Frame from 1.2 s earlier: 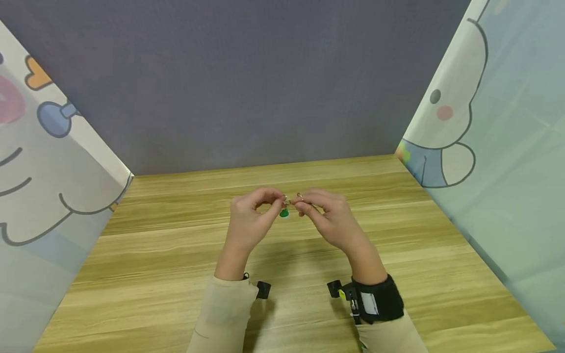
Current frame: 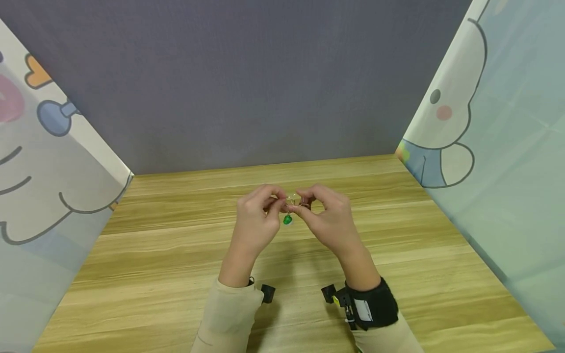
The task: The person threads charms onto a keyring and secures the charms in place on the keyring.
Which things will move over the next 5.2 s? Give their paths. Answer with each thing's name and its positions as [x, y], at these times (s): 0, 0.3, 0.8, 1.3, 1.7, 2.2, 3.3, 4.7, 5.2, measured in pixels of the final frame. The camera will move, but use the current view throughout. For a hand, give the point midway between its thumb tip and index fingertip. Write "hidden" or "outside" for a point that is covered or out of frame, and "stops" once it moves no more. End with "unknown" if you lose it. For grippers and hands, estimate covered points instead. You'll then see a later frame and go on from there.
green and white charm with ring: [288, 218] [288, 217] [284, 215] [279, 220] [282, 210] [298, 213] [285, 216] [286, 221] [284, 228]
silver key with keyring: [303, 204] [302, 204] [299, 200] [306, 203] [297, 203] [318, 203] [315, 203] [308, 217] [308, 220]
left hand: [284, 201] [283, 202] [287, 196] [288, 205] [284, 205] [289, 203] [281, 206] [284, 213] [292, 221]

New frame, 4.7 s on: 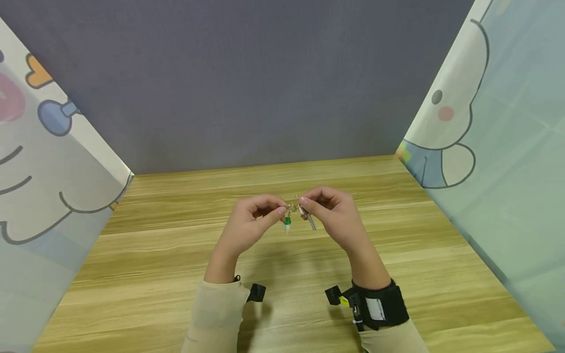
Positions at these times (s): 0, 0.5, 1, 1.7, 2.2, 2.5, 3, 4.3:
left hand: [285, 213] [293, 221] [284, 216] [291, 217] [290, 214] [289, 212] [294, 219] [289, 222]
right hand: [300, 205] [296, 208] [298, 213] [302, 210] [299, 208] [299, 207] [296, 208] [296, 218]

